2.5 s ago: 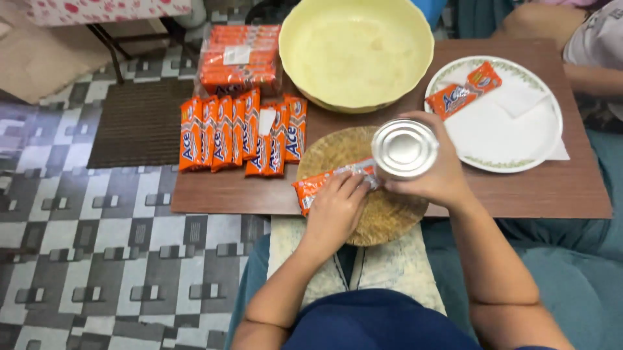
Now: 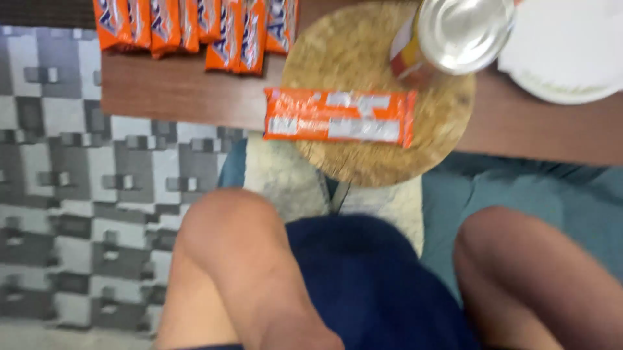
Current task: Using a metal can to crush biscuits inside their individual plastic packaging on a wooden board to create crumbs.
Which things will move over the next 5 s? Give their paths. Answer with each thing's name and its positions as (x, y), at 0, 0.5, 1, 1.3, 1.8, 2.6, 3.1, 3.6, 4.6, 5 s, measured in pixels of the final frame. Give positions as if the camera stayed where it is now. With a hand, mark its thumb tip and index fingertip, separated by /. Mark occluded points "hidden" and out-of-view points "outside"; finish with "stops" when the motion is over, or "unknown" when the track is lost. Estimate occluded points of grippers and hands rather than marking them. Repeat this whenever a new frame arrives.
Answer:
metal can with yellow label: (450, 34) (450, 34) (450, 34) (465, 42) (513, 99) (493, 113) (521, 84) (464, 90) (383, 103) (386, 96)
orange Ace biscuit packet: (340, 117) (340, 117) (340, 117) (343, 119) (342, 121) (345, 113) (354, 117) (345, 107) (381, 106) (380, 103)

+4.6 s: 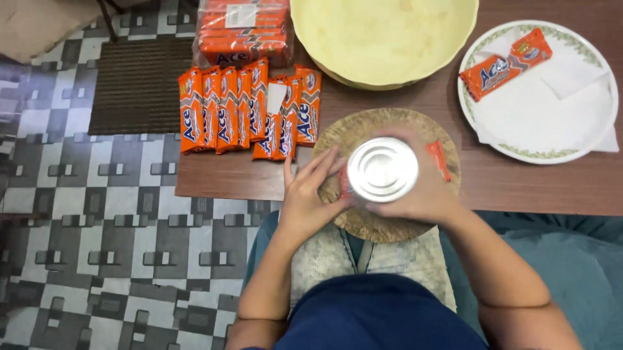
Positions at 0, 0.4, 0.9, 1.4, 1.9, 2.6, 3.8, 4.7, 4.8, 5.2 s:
metal can with yellow label: (382, 170) (383, 165) (397, 173) (441, 166) (442, 167) (467, 164) (488, 158) (504, 156) (499, 158) (451, 173)
orange Ace biscuit packet: (389, 173) (388, 171) (355, 183) (383, 178) (380, 181) (365, 182) (363, 178) (382, 185) stops
left hand: (358, 205)/(333, 148) (356, 206)/(333, 152) (357, 206)/(337, 149) (353, 208)/(340, 154) (368, 200)/(376, 190) (383, 197)/(383, 195) (376, 201)/(377, 202) (380, 194)/(387, 168) (391, 205)/(390, 162) (395, 216)/(384, 158)
right hand: (373, 207)/(390, 127) (373, 205)/(387, 124) (382, 208)/(397, 130) (420, 201)/(442, 129) (419, 197)/(460, 132) (433, 205)/(464, 126) (456, 201)/(504, 117) (468, 196)/(522, 116) (464, 198)/(516, 118) (424, 215)/(452, 135)

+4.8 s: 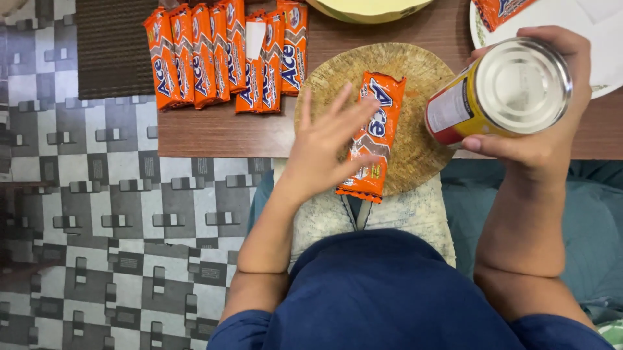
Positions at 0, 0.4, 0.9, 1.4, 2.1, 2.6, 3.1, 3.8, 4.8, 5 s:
metal can with yellow label: (504, 92) (445, 115) (439, 116) (434, 112) (434, 75) (471, 70) (427, 90) (424, 95) (410, 97) (386, 104)
orange Ace biscuit packet: (372, 136) (371, 132) (370, 128) (370, 129) (366, 134) (377, 128) (375, 132) (370, 132) (347, 135) (344, 135)
left hand: (378, 156)/(378, 107) (384, 168)/(372, 103) (387, 167)/(370, 102) (385, 166)/(370, 101) (375, 167)/(362, 104) (351, 165)/(365, 143) (377, 152)/(372, 116) (374, 160)/(360, 98) (348, 154)/(328, 98) (353, 154)/(331, 98)
right hand: (460, 143)/(528, 36) (412, 165)/(448, 66) (403, 162)/(428, 71) (408, 161)/(426, 66) (400, 132)/(426, 31) (423, 131)/(479, 11) (404, 135)/(427, 40) (396, 150)/(413, 44) (380, 146)/(407, 51) (367, 143)/(387, 59)

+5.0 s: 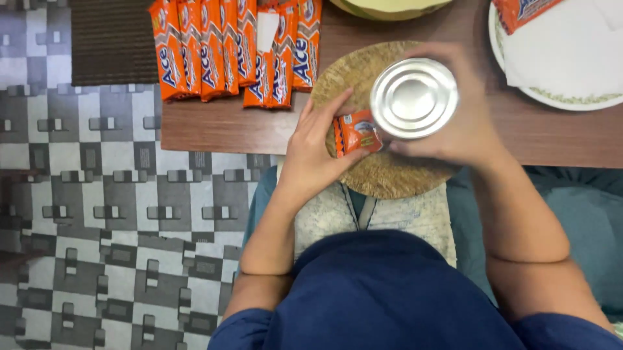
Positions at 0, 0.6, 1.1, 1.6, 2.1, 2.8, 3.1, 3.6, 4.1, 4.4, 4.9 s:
metal can with yellow label: (413, 100) (387, 102) (386, 105) (383, 100) (402, 108) (397, 119) (400, 111) (406, 119) (419, 109) (416, 107) (394, 104)
orange Ace biscuit packet: (362, 131) (348, 134) (347, 134) (347, 134) (346, 132) (350, 132) (352, 132) (355, 131) (366, 130) (364, 130) (357, 135)
left hand: (370, 152)/(350, 92) (362, 160)/(331, 82) (361, 164)/(323, 82) (359, 163)/(315, 86) (361, 162)/(317, 84) (363, 160)/(319, 84) (361, 162)/(317, 85) (361, 162)/(320, 84) stops
right hand: (389, 141)/(417, 53) (365, 143)/(393, 58) (365, 143)/(391, 57) (360, 139)/(394, 50) (372, 158)/(398, 62) (382, 161)/(400, 71) (384, 154)/(400, 65) (395, 162)/(401, 75) (409, 160)/(414, 64) (405, 155)/(414, 61) (384, 149)/(401, 53)

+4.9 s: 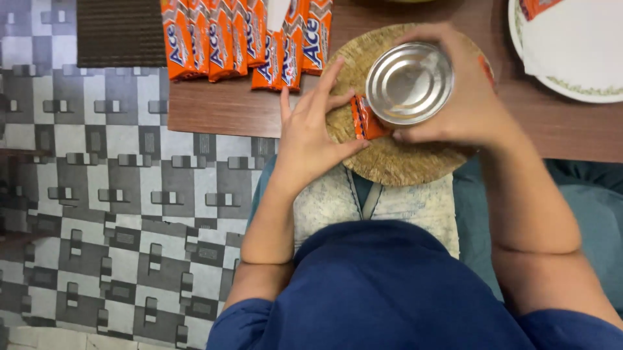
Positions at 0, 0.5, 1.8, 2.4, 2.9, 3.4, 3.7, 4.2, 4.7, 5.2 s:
metal can with yellow label: (409, 85) (440, 95) (511, 87) (520, 85) (499, 94) (485, 94) (493, 87) (482, 93) (488, 87) (472, 66)
orange Ace biscuit packet: (368, 119) (380, 113) (403, 111) (393, 109) (393, 113) (391, 110) (388, 111) stops
left hand: (373, 148)/(338, 63) (372, 148)/(338, 66) (385, 138)/(396, 130) (393, 141)/(407, 130) (397, 139)/(408, 130) (393, 138)/(406, 130) stops
right hand: (397, 131)/(419, 30) (426, 144)/(447, 42) (473, 143)/(533, 33) (473, 141)/(524, 34) (470, 142)/(507, 42) (459, 145)/(491, 44) (464, 137)/(503, 35) (460, 147)/(485, 48) (462, 143)/(488, 43) (449, 113)/(499, 14)

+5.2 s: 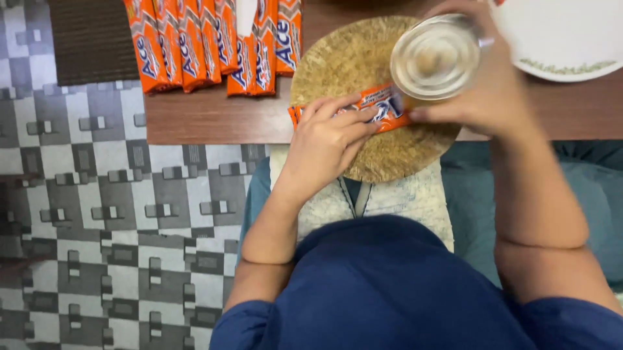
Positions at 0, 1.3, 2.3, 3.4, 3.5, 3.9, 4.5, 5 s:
metal can with yellow label: (435, 60) (402, 60) (376, 75) (385, 83) (384, 85) (388, 83) (387, 88) (392, 83)
orange Ace biscuit packet: (358, 112) (358, 115) (328, 119) (334, 123) (334, 126) (337, 123) (338, 129) (341, 124)
left hand: (368, 134)/(376, 129) (354, 133)/(343, 108) (351, 134)/(329, 83) (359, 135)/(338, 111) (359, 135)/(337, 114) (354, 131)/(336, 126) (359, 137)/(342, 116) (352, 128)/(344, 122)
right hand: (418, 109)/(456, 7) (381, 104)/(419, 6) (361, 121)/(387, 19) (363, 142)/(384, 37) (362, 142)/(385, 36) (365, 139)/(395, 29) (364, 144)/(388, 32) (366, 140)/(393, 29)

